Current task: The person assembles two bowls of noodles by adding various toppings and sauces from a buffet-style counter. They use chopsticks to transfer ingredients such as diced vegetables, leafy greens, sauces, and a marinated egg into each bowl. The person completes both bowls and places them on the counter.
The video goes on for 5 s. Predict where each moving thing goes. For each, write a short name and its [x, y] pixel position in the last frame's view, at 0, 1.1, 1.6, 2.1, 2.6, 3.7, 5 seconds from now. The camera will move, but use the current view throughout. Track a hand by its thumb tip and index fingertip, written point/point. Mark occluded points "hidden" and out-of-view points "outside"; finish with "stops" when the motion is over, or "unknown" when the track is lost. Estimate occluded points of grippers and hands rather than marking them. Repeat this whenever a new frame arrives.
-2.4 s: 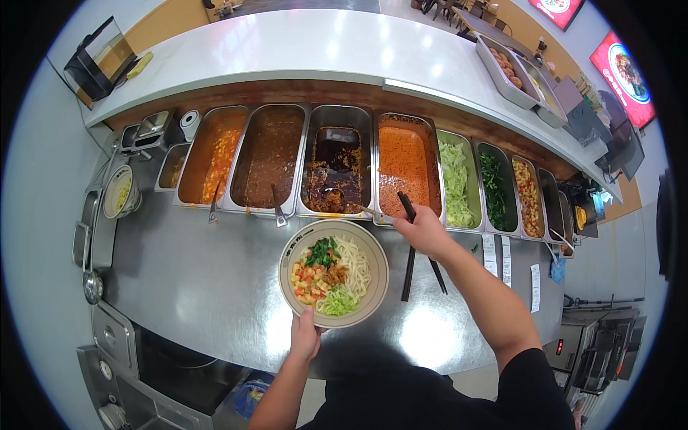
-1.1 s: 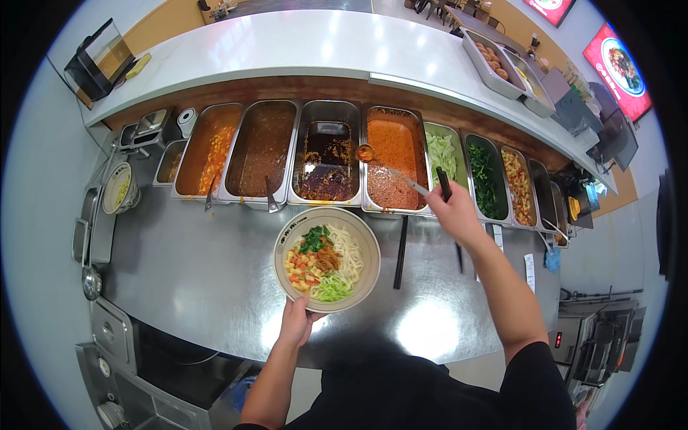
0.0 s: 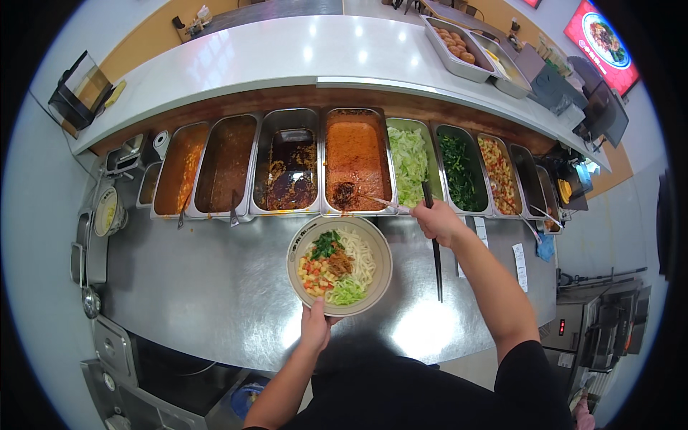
beige bowl of noodles: [339, 266] [334, 265] [337, 265] [341, 263] [375, 298] [475, 279] [521, 270]
pair of long black chopsticks: [434, 241] [438, 288] [427, 282] [418, 250] [497, 292] [596, 215] [552, 309]
small metal sauce ladle: [376, 200] [375, 257] [384, 248] [377, 205] [373, 194] hidden hidden
yellow egg slicer: [564, 190] [564, 190] [564, 190] [564, 190] [564, 190] [564, 190] [536, 298]
left hand: [319, 298]/[322, 286] [315, 295]/[320, 284] [321, 297]/[320, 284] [326, 304]/[326, 284] [362, 342]/[363, 322] [482, 306]/[478, 294] [544, 291]/[536, 271]
right hand: [412, 211]/[422, 215] [409, 296]/[412, 292] [413, 282]/[420, 287] [402, 210]/[401, 222] [526, 278]/[510, 288] [594, 209]/[591, 210] [547, 321]/[550, 301]

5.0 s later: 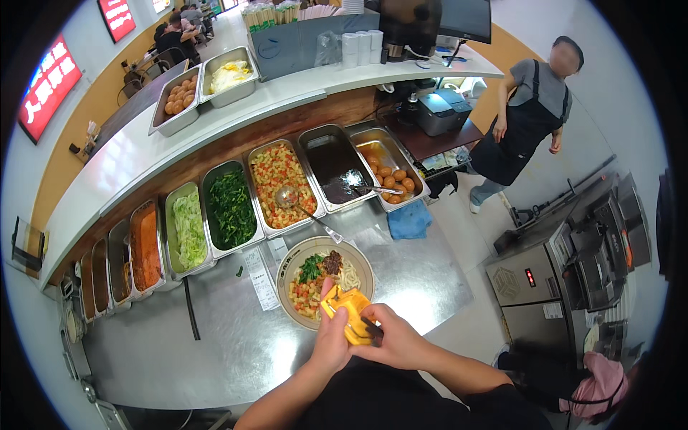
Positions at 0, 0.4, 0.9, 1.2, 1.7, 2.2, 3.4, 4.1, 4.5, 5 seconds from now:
pair of long black chopsticks: [371, 328] [407, 281] [429, 197] [435, 171] [467, 224] [447, 225] [413, 185] [431, 191] [467, 176] [439, 174]
yellow egg slicer: [349, 315] [366, 345] [399, 309] [408, 279] [404, 251] [401, 253] [405, 256] [406, 265] stops
brown marinated egg: hidden hidden [394, 178] [395, 180] [414, 234] [404, 237] [410, 190] [399, 192] [402, 183] [402, 183]
left hand: [341, 307]/[333, 281] [346, 325]/[365, 307] [367, 298]/[384, 279] [379, 264]/[396, 251] [374, 238]/[394, 225] [370, 243]/[394, 231] [387, 247]/[388, 239] [391, 256]/[401, 254] [398, 272]/[379, 263] [400, 287]/[390, 274]
right hand: [357, 349]/[364, 317] [392, 282]/[392, 273] [391, 194]/[395, 187] [392, 192]/[399, 186] [409, 223]/[417, 209] [428, 243]/[419, 233] [407, 195]/[414, 195] [399, 192]/[400, 190] [462, 158]/[462, 165] [447, 166]/[441, 162]

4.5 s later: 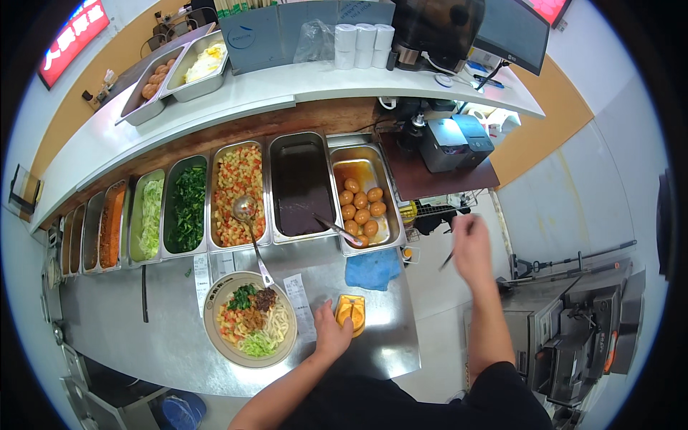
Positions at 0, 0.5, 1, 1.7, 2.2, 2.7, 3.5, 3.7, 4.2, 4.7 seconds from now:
pair of long black chopsticks: [458, 243] [426, 227] [410, 226] [409, 222] [408, 225] [422, 233] [410, 233] [410, 234] [421, 230] [339, 298]
brown marinated egg: [371, 228] [371, 228] [371, 228] [371, 228] [371, 228] [371, 228] [371, 232] [371, 232] [375, 219] [272, 321]
left hand: [346, 318]/[330, 301] [336, 340]/[332, 323] [270, 364]/[267, 349] [212, 357]/[216, 346] stops
right hand: [459, 219]/[458, 226] [438, 221]/[434, 213] [417, 221]/[413, 221] [413, 214]/[412, 216] [413, 218]/[410, 218] [440, 225]/[435, 229] [429, 223]/[423, 227] [432, 223]/[425, 228] [454, 220]/[443, 226] [370, 265]/[363, 277]

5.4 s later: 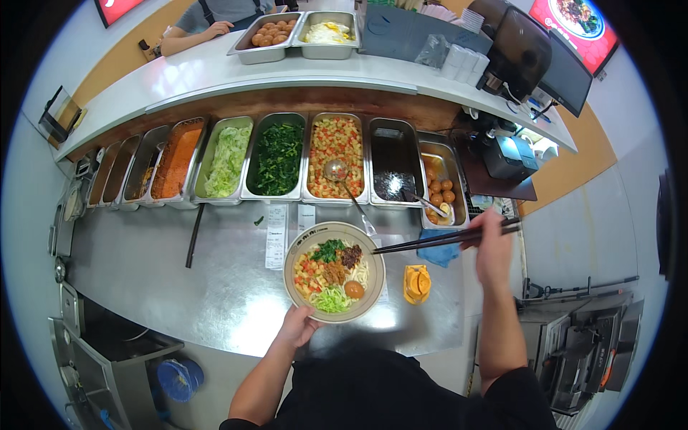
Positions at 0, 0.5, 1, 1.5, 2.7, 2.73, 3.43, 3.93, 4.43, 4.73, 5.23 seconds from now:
beige bowl of noodles: [333, 272] [231, 281] [158, 254] [173, 240] [168, 238] [169, 238] [168, 237] [159, 239] [108, 156] [156, 63] [186, 38]
pair of long black chopsticks: [446, 238] [278, 184] [190, 174] [218, 184] [217, 213] [217, 213] [211, 227] [219, 211] [304, 255] [332, 261] [335, 268]
small metal sauce ladle: [181, 190] [181, 190] [183, 183] [180, 185] [178, 189] [177, 191] [175, 208] [184, 186] stops
brown marinated egg: [354, 289] [260, 289] [185, 256] [198, 245] [196, 243] [196, 244] [197, 242] [193, 247] [153, 164] [183, 59] hidden
left hand: [313, 309]/[319, 290] [226, 324]/[234, 305] [162, 290]/[169, 275] [172, 274]/[181, 262] [167, 267]/[178, 258] [167, 267]/[178, 258] [168, 267]/[179, 258] [164, 275]/[172, 261] [104, 197]/[119, 179] [146, 82]/[159, 75] [173, 42]/[186, 46]
right hand: [487, 210]/[471, 228] [264, 193]/[283, 192] [189, 188]/[201, 184] [197, 180]/[202, 182] [210, 195]/[212, 197] [210, 196]/[212, 199] [208, 216]/[211, 219] [203, 186]/[209, 196] [332, 228]/[324, 239] [370, 270]/[362, 272] [338, 317]/[341, 299]

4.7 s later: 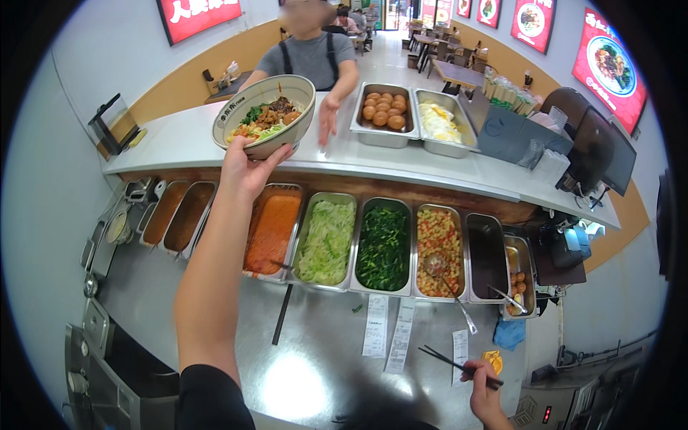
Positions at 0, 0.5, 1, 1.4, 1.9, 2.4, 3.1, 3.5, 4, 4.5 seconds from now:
beige bowl of noodles: [264, 116] [297, 93] [368, 51] hidden hidden hidden hidden hidden hidden hidden
pair of long black chopsticks: [460, 367] [445, 365] [432, 364] [434, 364] [434, 364] [449, 369] [471, 374] [518, 378] [539, 376] [539, 376]
short white order receipt: [460, 355] [460, 355] [460, 355] [457, 356] [387, 334] [374, 314] [373, 324] stops
blue cleaning cloth: [510, 333] [510, 333] [510, 333] [510, 333] [510, 333] [510, 333] [510, 333] [510, 333] [510, 331] [548, 301]
left hand: [255, 140]/[265, 132] [288, 96]/[296, 103] [390, 352]/[386, 345] [393, 349]/[382, 344] [383, 348]/[377, 347] [378, 338]/[360, 324] [402, 380]/[401, 365] [401, 397]/[401, 384] [402, 413]/[401, 401] [481, 387]/[494, 366]
right hand: [478, 368]/[468, 368] [434, 401]/[439, 387] [429, 393]/[424, 384] [455, 375]/[462, 367] [409, 367]/[416, 361] [439, 387]/[445, 379] [454, 387]/[457, 382] [494, 383]/[502, 381] [493, 309]/[501, 307] [545, 289]/[546, 292]

